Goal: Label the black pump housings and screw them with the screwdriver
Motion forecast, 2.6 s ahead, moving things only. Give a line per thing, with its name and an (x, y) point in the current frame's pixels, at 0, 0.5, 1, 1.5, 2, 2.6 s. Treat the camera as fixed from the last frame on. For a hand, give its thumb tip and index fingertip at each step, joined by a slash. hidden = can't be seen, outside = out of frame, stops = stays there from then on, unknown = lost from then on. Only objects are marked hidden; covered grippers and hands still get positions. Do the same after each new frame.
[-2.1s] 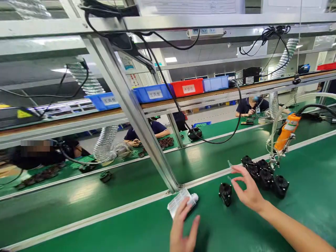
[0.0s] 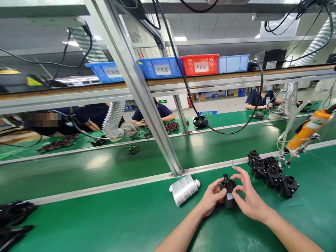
black pump housing: (228, 191) (228, 191) (224, 186) (206, 172) stops
black pump housing: (273, 176) (273, 176) (273, 176) (273, 176) (258, 185) (227, 189)
left hand: (227, 192)/(227, 180) (225, 192)/(227, 180) (229, 195)/(225, 178) (225, 198)/(229, 183) (238, 209)/(232, 182) (222, 186)/(223, 176)
right hand: (236, 190)/(236, 171) (235, 190)/(239, 169) (235, 190)/(239, 169) (268, 166)/(272, 149) (258, 175)/(263, 158) (238, 183)/(238, 171)

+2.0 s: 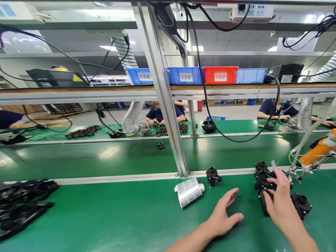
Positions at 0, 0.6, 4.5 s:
black pump housing: (267, 198) (232, 197) (220, 178)
black pump housing: (263, 182) (263, 182) (230, 206)
left hand: (243, 220)/(238, 190) (228, 193)/(229, 183) (227, 207)/(231, 199)
right hand: (267, 187)/(274, 170) (245, 192)/(245, 181) unknown

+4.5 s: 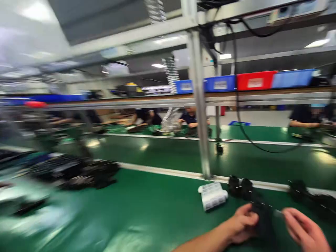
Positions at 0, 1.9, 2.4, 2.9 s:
roll of silver labels: (213, 196) hidden hidden (232, 212)
black pump housing: (262, 220) (273, 187) (270, 188) (267, 189)

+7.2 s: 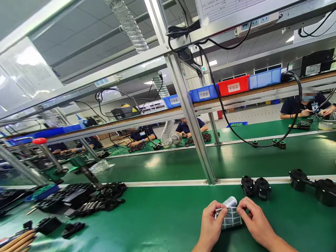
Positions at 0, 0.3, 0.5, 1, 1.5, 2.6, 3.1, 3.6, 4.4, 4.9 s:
roll of silver labels: (229, 215) (230, 215) (230, 216) (231, 216) (231, 216) (235, 211) (233, 216) (230, 221) stops
black pump housing: (326, 193) (326, 193) (326, 193) (326, 193) (326, 193) hidden hidden (268, 231) (265, 222) (264, 221)
left hand: (227, 208)/(226, 213) (226, 208)/(226, 214) (227, 208)/(227, 214) (229, 211)/(228, 212) (227, 208)/(227, 212) (237, 240)/(234, 217) unknown
right hand: (238, 207)/(240, 216) (239, 207)/(240, 215) (239, 208)/(238, 211) (240, 209)/(237, 198) (241, 210)/(238, 199) unknown

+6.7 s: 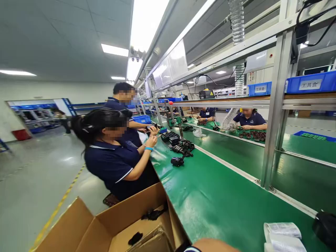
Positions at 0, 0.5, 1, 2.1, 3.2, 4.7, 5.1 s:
black pump housing: (326, 228) (326, 228) (326, 228) (326, 228) outside outside outside
left hand: outside/(312, 248) outside outside outside outside outside outside

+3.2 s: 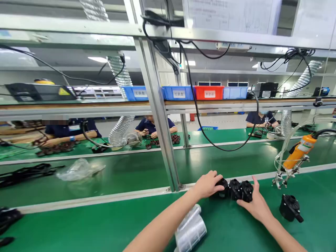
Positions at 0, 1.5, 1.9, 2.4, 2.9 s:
black pump housing: (222, 188) (215, 164) stops
black pump housing: (235, 189) (221, 158) stops
black pump housing: (247, 191) (236, 159) stops
left hand: (224, 187)/(223, 180) (253, 187)/(251, 181) (253, 186)/(250, 185) stops
right hand: (242, 196)/(254, 176) (266, 192)/(259, 185) (263, 190)/(258, 184) (257, 186)/(254, 184) (258, 186)/(256, 184)

